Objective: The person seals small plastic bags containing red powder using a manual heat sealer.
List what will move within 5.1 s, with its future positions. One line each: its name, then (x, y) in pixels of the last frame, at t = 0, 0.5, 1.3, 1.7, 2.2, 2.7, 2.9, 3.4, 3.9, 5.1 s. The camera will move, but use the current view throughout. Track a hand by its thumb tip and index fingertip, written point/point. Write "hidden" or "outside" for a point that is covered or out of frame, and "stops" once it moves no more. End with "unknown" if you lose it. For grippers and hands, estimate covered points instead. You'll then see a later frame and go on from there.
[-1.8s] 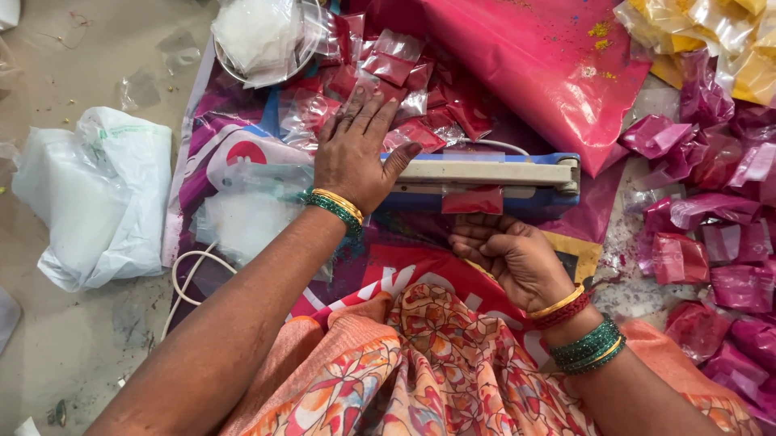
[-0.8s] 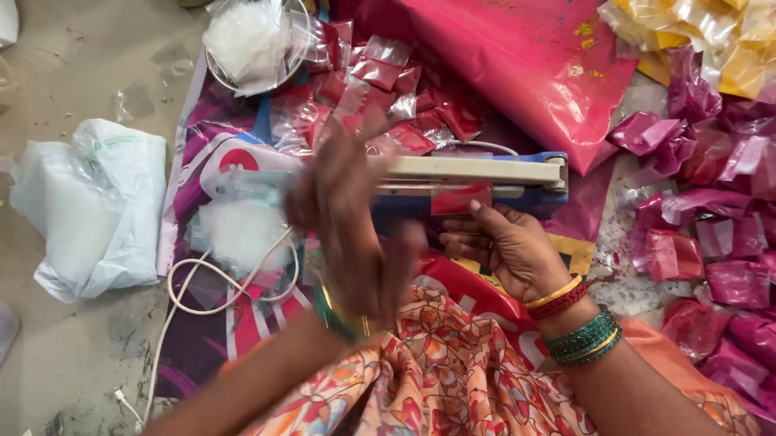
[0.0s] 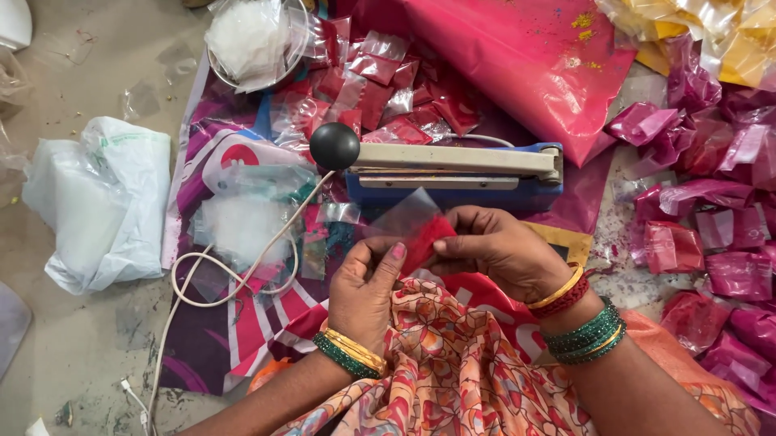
small clear bag of red powder: (416, 230) (416, 248) (417, 231) (420, 233) (417, 240) (416, 251) (461, 202) (388, 100) stops
bunch of magenta plastic packets: (713, 225) (713, 225) (713, 225) (713, 225) (713, 225) (713, 225) (713, 225) (713, 225) outside outside
left hand: (398, 251)/(401, 245) (410, 255)/(412, 257) (420, 264)/(416, 249) (416, 257)/(424, 252) (421, 264)/(411, 258) (423, 275)/(418, 258) (431, 302)/(416, 264) (432, 396)/(462, 382) (430, 374)/(444, 368) (421, 368)/(442, 360)
right hand: (442, 241)/(435, 234) (438, 246)/(433, 245) (439, 256)/(431, 243) (441, 253)/(434, 245) (439, 257)/(440, 248) (436, 244)/(431, 246) (479, 192)/(474, 189) (470, 155)/(494, 102) (660, 296)/(684, 248) outside

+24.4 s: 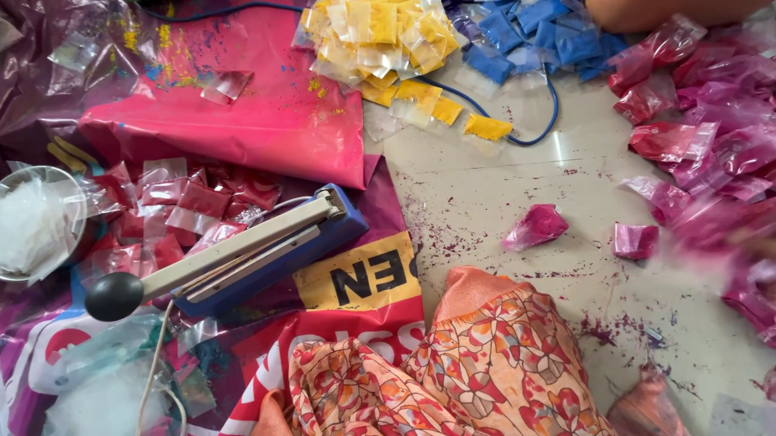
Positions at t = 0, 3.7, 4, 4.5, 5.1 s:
bunch of magenta plastic packets: (715, 170) (640, 147) (640, 147) hidden hidden
small clear bag of red powder: (226, 86) (226, 86) (226, 86) (226, 86) (211, 71)
right hand: (674, 284)/(682, 277) (430, 299)/(439, 288) (445, 263)/(456, 255) (275, 86)/(247, 75) (261, 49)/(252, 49)

